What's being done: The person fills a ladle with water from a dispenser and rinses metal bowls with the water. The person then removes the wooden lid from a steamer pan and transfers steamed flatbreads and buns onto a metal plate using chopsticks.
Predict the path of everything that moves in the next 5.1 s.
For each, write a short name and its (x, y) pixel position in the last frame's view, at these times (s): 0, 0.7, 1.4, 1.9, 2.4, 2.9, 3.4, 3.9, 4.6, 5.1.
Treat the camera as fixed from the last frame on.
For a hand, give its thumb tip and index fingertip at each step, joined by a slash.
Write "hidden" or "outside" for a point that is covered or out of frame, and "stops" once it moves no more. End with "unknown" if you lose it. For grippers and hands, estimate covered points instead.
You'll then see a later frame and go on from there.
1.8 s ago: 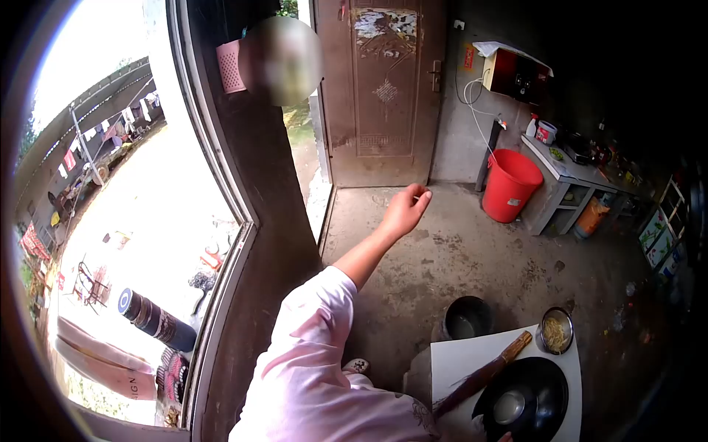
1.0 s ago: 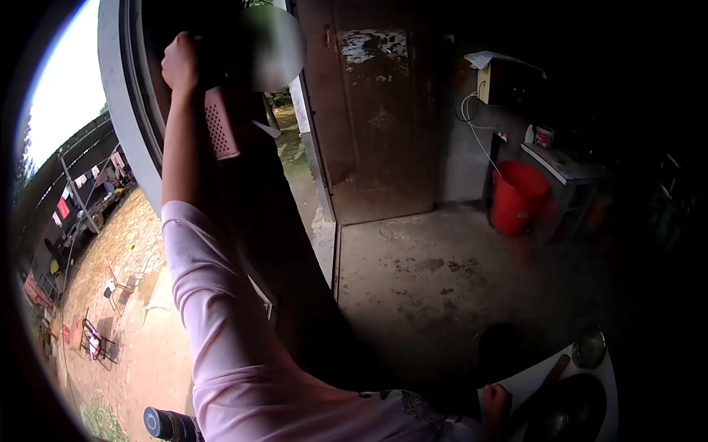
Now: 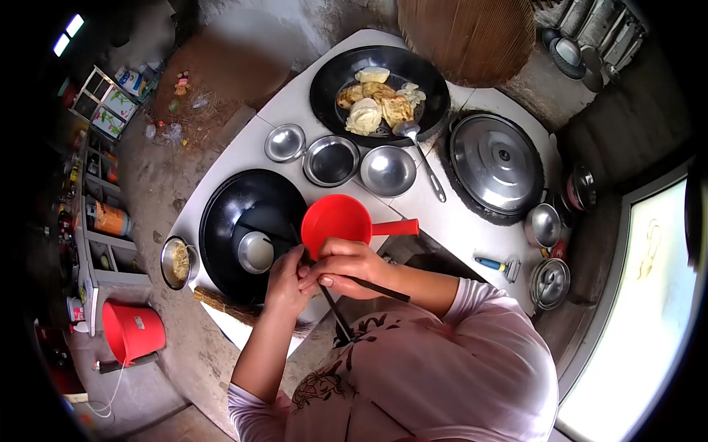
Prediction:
black chopsticks: (337, 285) (458, 103) (436, 93) (433, 95) (425, 85) (417, 66) (366, 120) (363, 119) (410, 92) (393, 93)
squarish browned flatbread: (396, 110) (396, 110) (396, 110) (396, 110) (395, 108) (363, 92) (333, 151) stops
left hand: (298, 245)/(301, 258) (363, 172)/(356, 174) (372, 178)/(360, 175) (374, 174)/(364, 172) (374, 172)/(364, 173) (373, 174)/(362, 177) (356, 184)/(347, 187) (315, 187)/(311, 192) stops
right hand: (326, 282)/(313, 272) (455, 93)/(450, 97) (443, 85)/(438, 89) (442, 86)/(436, 91) (432, 73)/(427, 81) (430, 50)/(423, 61) (381, 103)/(374, 112) (372, 103)/(368, 113) (414, 84)/(411, 88) (390, 88)/(391, 90)

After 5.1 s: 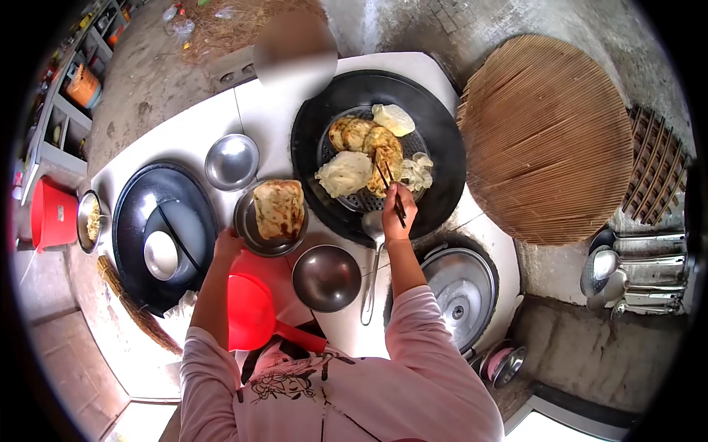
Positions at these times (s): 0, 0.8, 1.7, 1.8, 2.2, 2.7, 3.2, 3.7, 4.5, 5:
black chopsticks: (393, 192) (423, 194) (313, 252) (393, 240) (397, 174) (365, 164) (349, 160) (424, 160) (309, 246) (416, 225)
large oval browned flatbread: (385, 171) (390, 161) (279, 214) (283, 214) (283, 214) (283, 214) (283, 214) (283, 214) hidden hidden
round browned flatbread: (382, 141) (382, 141) (382, 141) (382, 141) (382, 141) (382, 141) (384, 148) (400, 149) (282, 212) (281, 217)
right hand: (394, 186)/(393, 185) (459, 199)/(440, 196) (336, 249)/(329, 249) (390, 223)/(379, 224) (403, 174)/(400, 168) (364, 166)/(367, 157) (352, 157)/(355, 154) (443, 160)/(435, 160) (333, 239)/(325, 241) (413, 209)/(404, 204)

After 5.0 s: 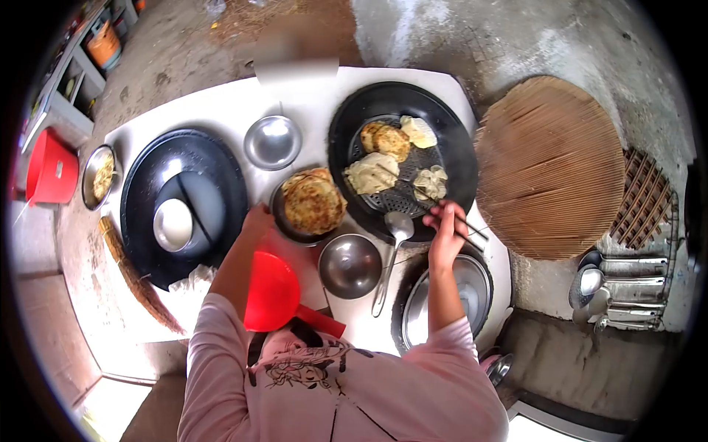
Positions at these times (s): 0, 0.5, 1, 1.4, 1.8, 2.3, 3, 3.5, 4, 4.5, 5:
black chopsticks: (451, 221) (404, 159) (366, 165) (435, 154) (433, 186) (354, 235) (374, 169) (356, 157) (366, 152) (413, 138) (441, 143)
round browned flatbread: (392, 143) (392, 143) (398, 143) (411, 143) (371, 139) (311, 201) stops
round browned flatbread: (372, 136) (372, 136) (372, 136) (372, 136) (372, 136) (372, 136) (372, 136) (372, 136) (386, 134) (397, 131) (383, 124)
right hand: (452, 207)/(443, 202) (401, 157)/(403, 153) (374, 162)/(374, 156) (437, 142)/(432, 148) (439, 174)/(426, 172) (365, 242)/(362, 240) (372, 155)/(373, 152) (354, 159)/(355, 153) (365, 146)/(367, 144) (419, 131)/(413, 134) (444, 134)/(439, 135)

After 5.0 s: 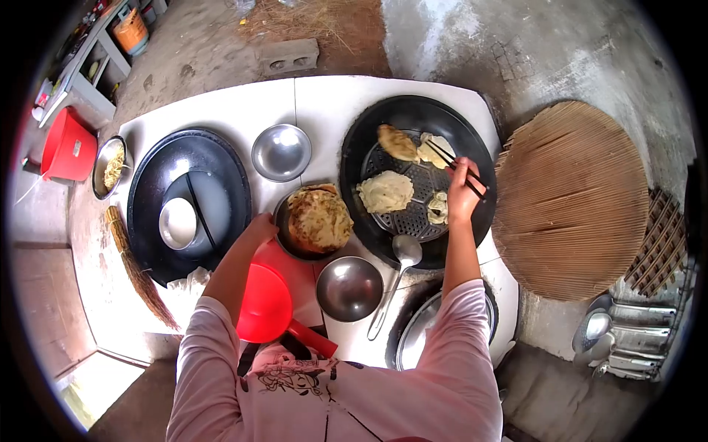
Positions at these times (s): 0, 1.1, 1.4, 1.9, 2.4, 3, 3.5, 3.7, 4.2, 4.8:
black chopsticks: (457, 169) (423, 177) (424, 165) (418, 180) (407, 174) (430, 168) (408, 205) (381, 231) (432, 266) (459, 238)
round browned flatbread: (397, 143) (388, 150) (395, 142) (377, 168) (372, 164) (393, 153) (343, 179) (318, 218) stops
round metal plate: (311, 223) (314, 221) (312, 223) (305, 228) (303, 228) (304, 227) (300, 228) (301, 229) (305, 230) (326, 235)
right hand: (461, 160)/(456, 160) (443, 184)/(432, 180) (451, 185)/(439, 179) (455, 181)/(442, 184) (417, 164)/(409, 167) (467, 176)/(452, 175) (449, 207)/(432, 209) (415, 229)/(400, 231) (453, 260)/(434, 262) (464, 234)/(463, 235)

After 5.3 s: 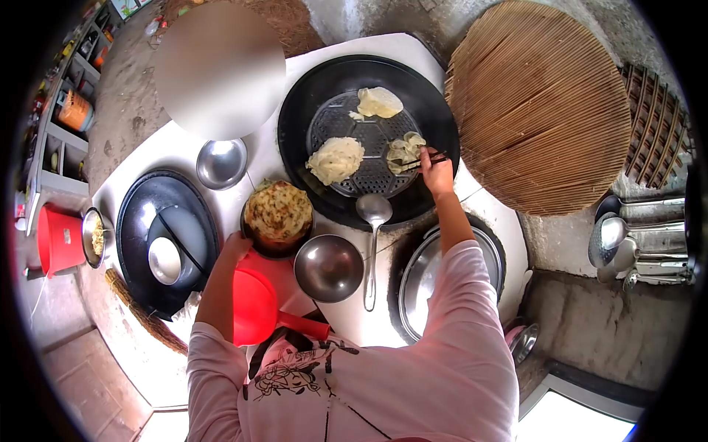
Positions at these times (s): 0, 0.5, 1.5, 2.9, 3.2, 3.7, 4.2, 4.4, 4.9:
black chopsticks: (420, 161) (433, 157) (282, 268) (427, 136) (430, 138) (415, 171) (313, 231) (409, 186) (425, 152)
round metal plate: (278, 221) (276, 222) (252, 236) (280, 217) (265, 220) (255, 220) (251, 224) (255, 221) (261, 215)
small pale dough piece: (398, 161) (399, 160) (255, 247) hidden hidden (253, 244) stops
small pale dough piece: hidden hidden hidden (402, 145) (386, 134) (393, 157) (272, 243) stops
left hand: (250, 240)/(251, 240) (249, 237)/(246, 237) (219, 238)/(224, 240) (242, 232)/(242, 228) (235, 243)/(235, 242) (240, 244)/(242, 244) stops
right hand: (423, 149)/(421, 152) (447, 141)/(438, 151) (276, 258)/(276, 257) (436, 122)/(429, 130) (447, 126)/(435, 133) (424, 161)/(409, 166) (325, 209)/(319, 220) (425, 171)/(412, 177) (437, 143)/(433, 148)

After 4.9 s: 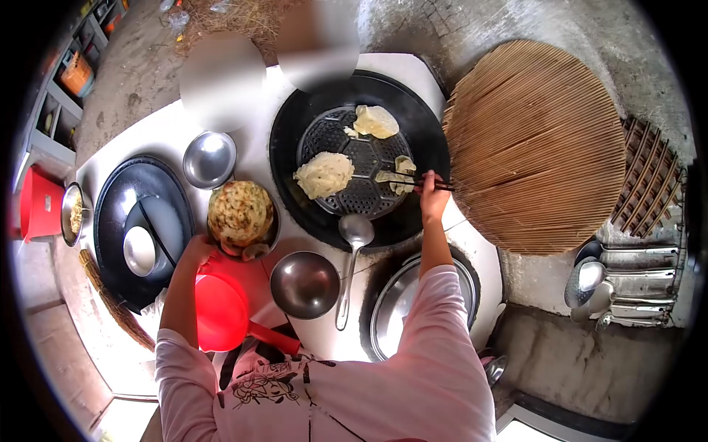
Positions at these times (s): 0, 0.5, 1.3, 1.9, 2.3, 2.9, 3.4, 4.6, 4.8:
black chopsticks: (416, 180) (427, 183) (343, 208) (283, 223) (426, 186) (434, 163) (446, 151) (445, 168) (432, 172)
small pale dough piece: (388, 177) (389, 176) (300, 212) (265, 244) (271, 241) stops
right hand: (430, 172)/(424, 176) (449, 175)/(437, 180) (380, 187)/(367, 197) (276, 202)/(279, 209) (444, 179)/(431, 181) (434, 154)/(431, 158) (442, 139)/(435, 148) (456, 158)/(446, 163) (455, 167)/(444, 170)

